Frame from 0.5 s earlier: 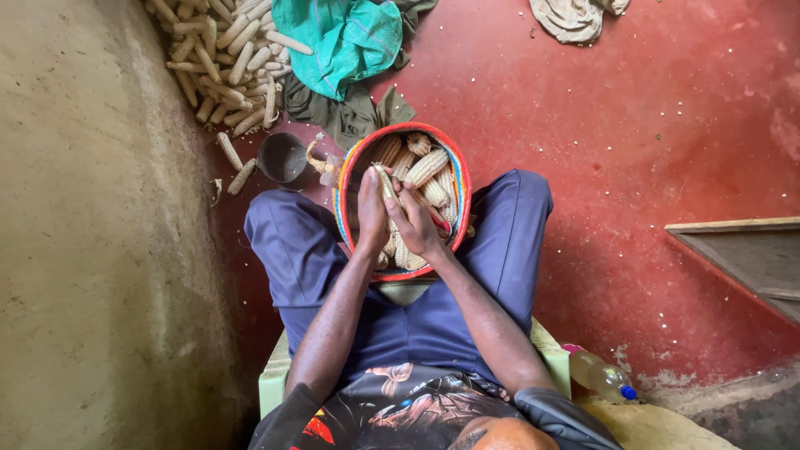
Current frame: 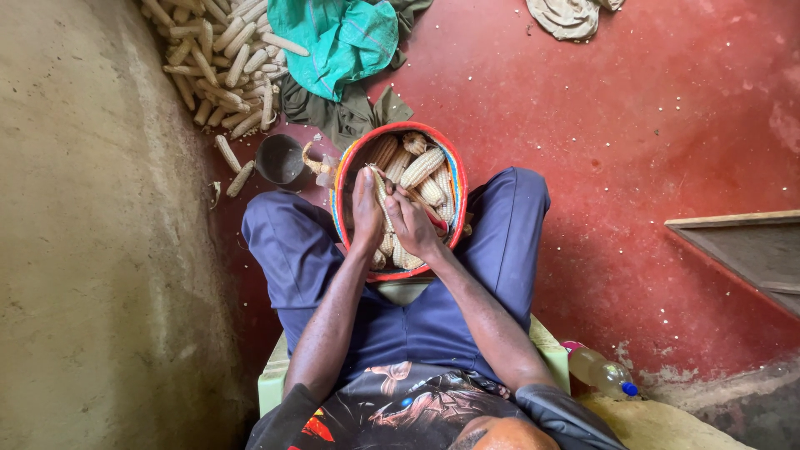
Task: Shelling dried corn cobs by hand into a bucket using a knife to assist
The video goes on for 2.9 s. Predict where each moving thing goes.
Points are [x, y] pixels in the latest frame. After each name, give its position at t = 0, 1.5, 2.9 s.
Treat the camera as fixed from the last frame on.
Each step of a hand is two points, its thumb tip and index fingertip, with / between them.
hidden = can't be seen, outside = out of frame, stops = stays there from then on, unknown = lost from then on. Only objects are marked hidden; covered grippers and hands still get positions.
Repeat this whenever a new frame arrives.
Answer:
pale dried corn cob: [384, 200] [401, 212] [400, 213]
left hand: [368, 170]/[385, 176] [392, 176]/[413, 170] [387, 177]/[402, 177]
right hand: [383, 194]/[377, 193] [400, 186]/[391, 181] [403, 181]/[393, 202]

